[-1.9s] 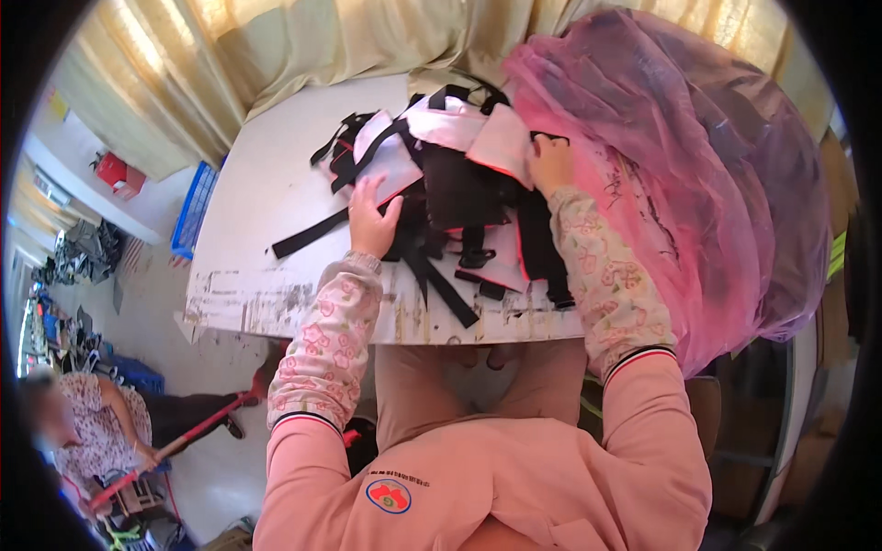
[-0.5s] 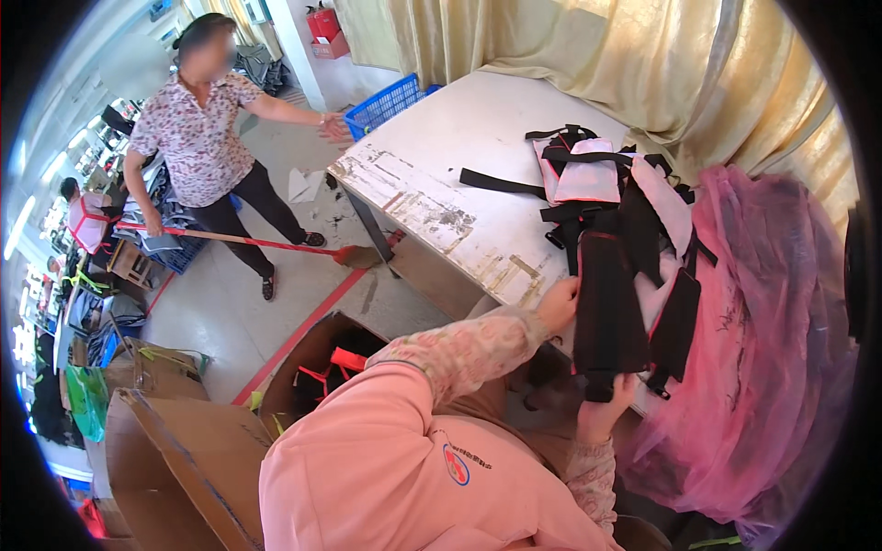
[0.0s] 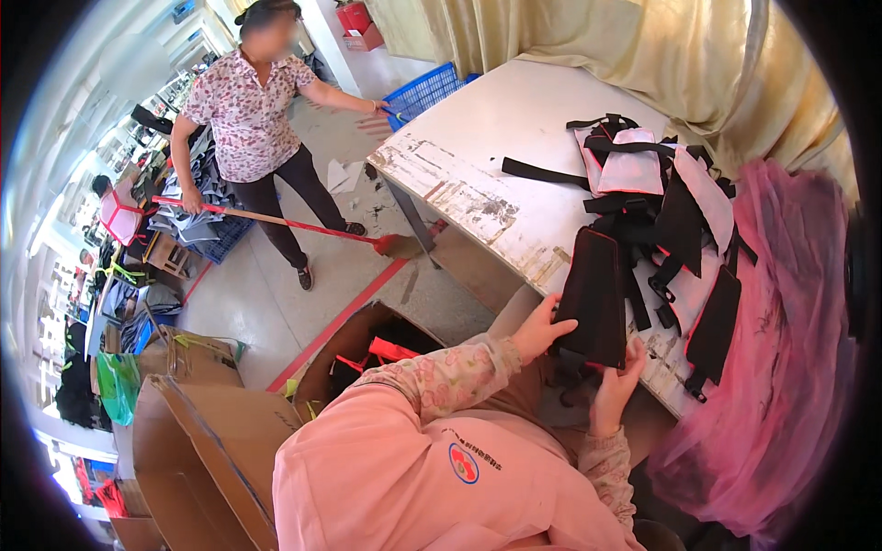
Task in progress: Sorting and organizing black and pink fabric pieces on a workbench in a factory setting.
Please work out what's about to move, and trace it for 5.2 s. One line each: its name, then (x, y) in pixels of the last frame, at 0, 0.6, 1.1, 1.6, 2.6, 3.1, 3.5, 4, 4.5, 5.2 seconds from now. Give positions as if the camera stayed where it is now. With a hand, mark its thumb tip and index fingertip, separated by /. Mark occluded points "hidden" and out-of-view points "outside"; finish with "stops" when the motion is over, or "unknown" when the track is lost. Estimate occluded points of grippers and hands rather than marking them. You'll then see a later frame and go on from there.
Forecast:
black and neon-pink padded strap: (594, 296) (600, 287) (595, 287) (599, 316) (603, 334) (615, 321) (613, 331) (606, 335) (598, 334) (601, 350)
left hand: (574, 323)/(572, 299) (589, 365)/(597, 327) (565, 325)/(573, 307) (565, 328)/(577, 317) (590, 316)/(606, 325) (588, 306)/(594, 313) (584, 328)/(589, 334) (573, 308)/(594, 313) (573, 303)/(592, 308) (596, 342)/(605, 327)
right hand: (613, 356)/(631, 340) (604, 346)/(608, 342) (601, 341)/(607, 333) (598, 346)/(596, 337) (637, 336)/(630, 332) (657, 318)/(640, 307) (651, 331)/(636, 328) (650, 339)/(637, 337) (640, 334)/(623, 324) (646, 340)/(629, 339)

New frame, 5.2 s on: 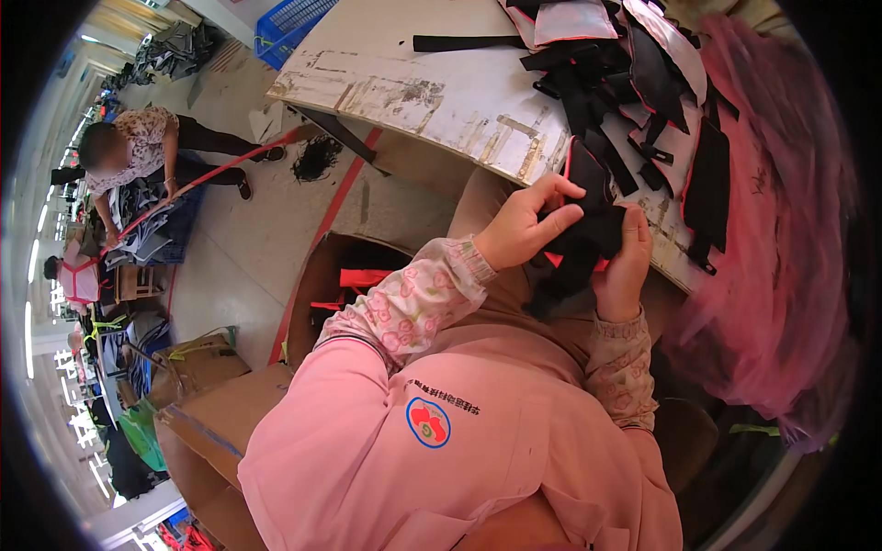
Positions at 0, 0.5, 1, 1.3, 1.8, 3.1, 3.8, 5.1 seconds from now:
black and neon-pink padded strap: (584, 227) (564, 212) (552, 171) (550, 188) (489, 149) (341, 266) hidden hidden
black and neon-pink padded strap: (708, 185) (708, 185) (708, 185) (708, 185) (708, 185) (708, 185) (715, 179) (543, 130)
left hand: (576, 218)/(583, 198) (535, 161)/(566, 178) (528, 158)/(514, 168) (544, 170)/(558, 179) (468, 98)/(465, 121) (286, 258)/(293, 246) (336, 258)/(336, 263) (558, 223)/(565, 178)
right hand: (637, 208)/(616, 209) (627, 188)/(602, 194) (538, 227)/(567, 187) (536, 225)/(573, 186) (499, 229)/(512, 246) (391, 265)/(396, 256) (683, 206)/(700, 189) (577, 214)/(585, 183)

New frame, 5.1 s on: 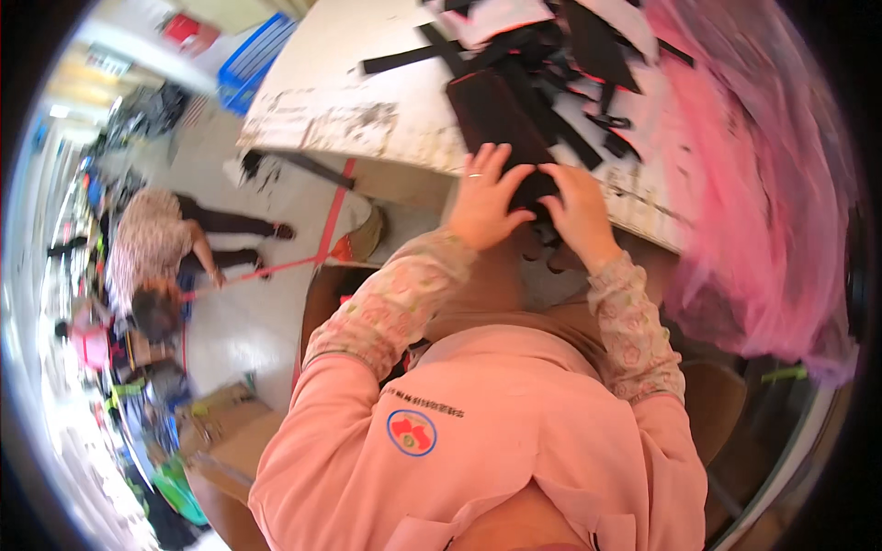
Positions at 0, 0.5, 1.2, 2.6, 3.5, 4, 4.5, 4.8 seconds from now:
black and neon-pink padded strap: (496, 127) (487, 142) (525, 152) (535, 140) (518, 154) (527, 177) (501, 155) (493, 172)
left hand: (532, 214)/(528, 168) (508, 185)/(502, 169) (483, 175)/(512, 177) (492, 173)/(516, 172) (462, 155)/(481, 144) (514, 188)/(535, 202) (481, 153)/(470, 139) (493, 167)/(492, 165)
right hand: (548, 201)/(549, 169) (529, 163)/(529, 162) (543, 173)/(543, 177) (581, 170)/(577, 171) (560, 164)/(551, 177) (565, 167)/(556, 180) (510, 207)/(519, 195) (496, 218)/(519, 180)

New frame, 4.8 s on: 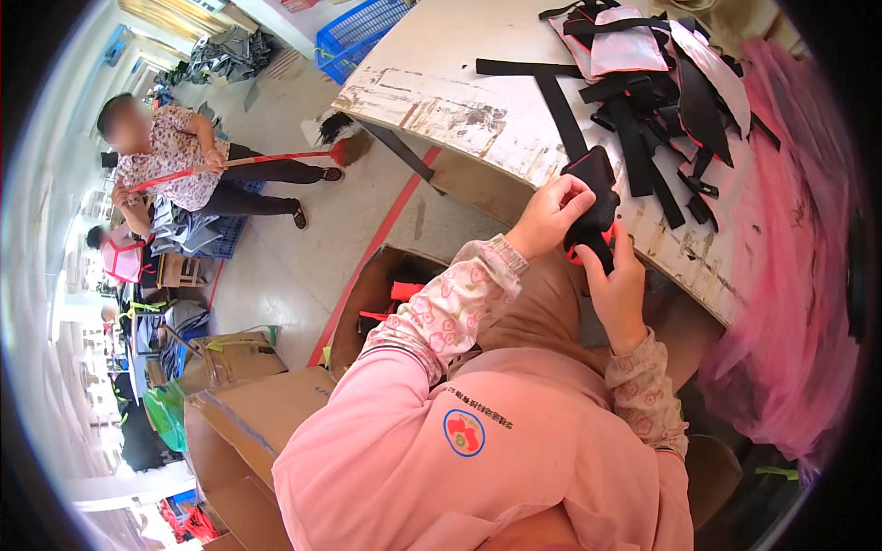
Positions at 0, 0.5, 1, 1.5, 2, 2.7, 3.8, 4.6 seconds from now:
black and neon-pink padded strap: (590, 204) (589, 197) (549, 169) (489, 159) (465, 200) (545, 315) (508, 258) (396, 234)
left hand: (591, 198)/(588, 196) (590, 202)/(599, 208) (544, 142)/(535, 159) (461, 105)/(460, 124) (427, 136)/(427, 155) (480, 254)/(492, 285) (478, 224)/(485, 233) (338, 184)/(343, 193)
right hand: (584, 248)/(612, 218) (584, 241)/(615, 206) (553, 227)/(566, 220) (522, 281)/(538, 298) (528, 336)/(548, 343) (592, 316)/(576, 324) (543, 329)/(542, 336) (499, 338)/(516, 349)

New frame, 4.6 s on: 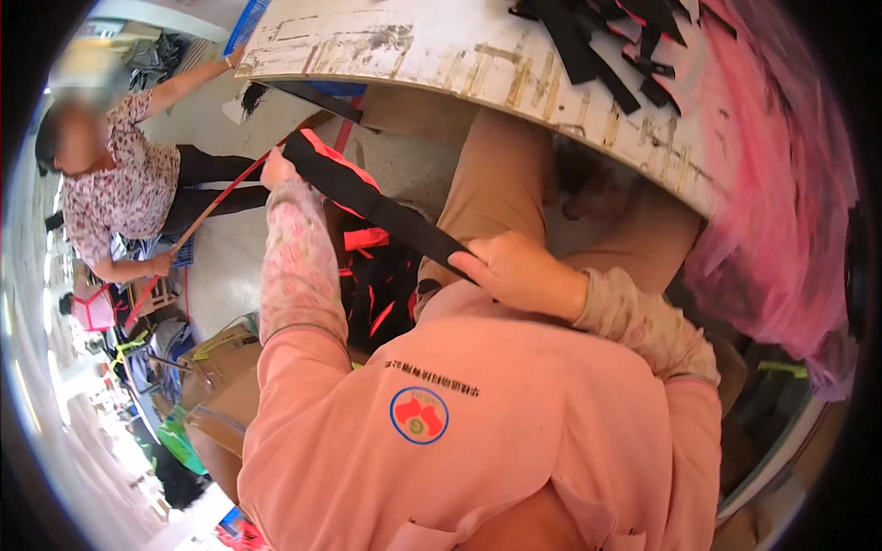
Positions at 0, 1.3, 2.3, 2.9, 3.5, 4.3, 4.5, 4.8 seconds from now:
black and neon-pink padded strap: (653, 14) outside (600, 59) (585, 54) (608, 85) (598, 107) (608, 103) (616, 95)
left hand: (277, 143)/(285, 151) (381, 127)/(385, 126) (563, 142)/(576, 123) (569, 122)/(575, 106) (541, 113)/(552, 100) (526, 96)/(550, 94) (539, 94)/(566, 94) (556, 115)/(584, 110)
right hand: (457, 263)/(481, 272) (676, 30)/(675, 16) (591, 153)/(603, 125) (604, 125)/(612, 115) (599, 123)/(601, 119) (597, 114)/(602, 127) (608, 111)/(613, 123) (635, 118)/(642, 128)

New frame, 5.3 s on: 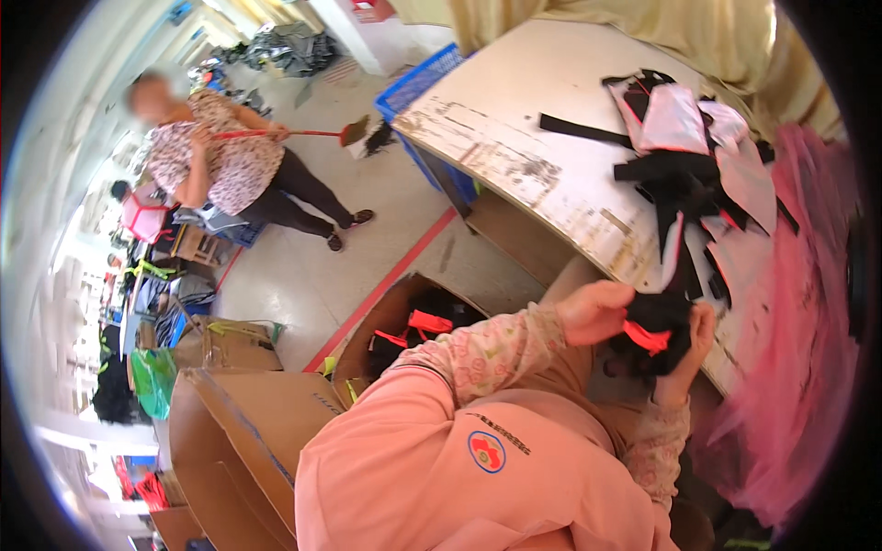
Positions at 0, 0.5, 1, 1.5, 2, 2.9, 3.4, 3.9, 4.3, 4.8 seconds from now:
black and neon-pink padded strap: (657, 317) (648, 310) (646, 327) (647, 323) (619, 278) (617, 263) (607, 247) (473, 218) (407, 299) hidden
left hand: (628, 288)/(653, 297) (623, 266)/(645, 276) (652, 318)/(666, 266) (651, 314)/(654, 304) (611, 253)/(625, 259) (613, 263)/(617, 274) (600, 203)/(589, 221) (433, 139)/(428, 151) (346, 244)/(339, 246) (373, 352)/(367, 360)
right hand: (694, 308)/(688, 317) (698, 314)/(678, 299) (687, 307)/(673, 317) (691, 309)/(677, 320) (674, 287)/(661, 283) (615, 302)/(635, 268) (598, 293)/(614, 301) (547, 373)/(563, 384) (484, 348)/(481, 334) (712, 266)/(731, 249)

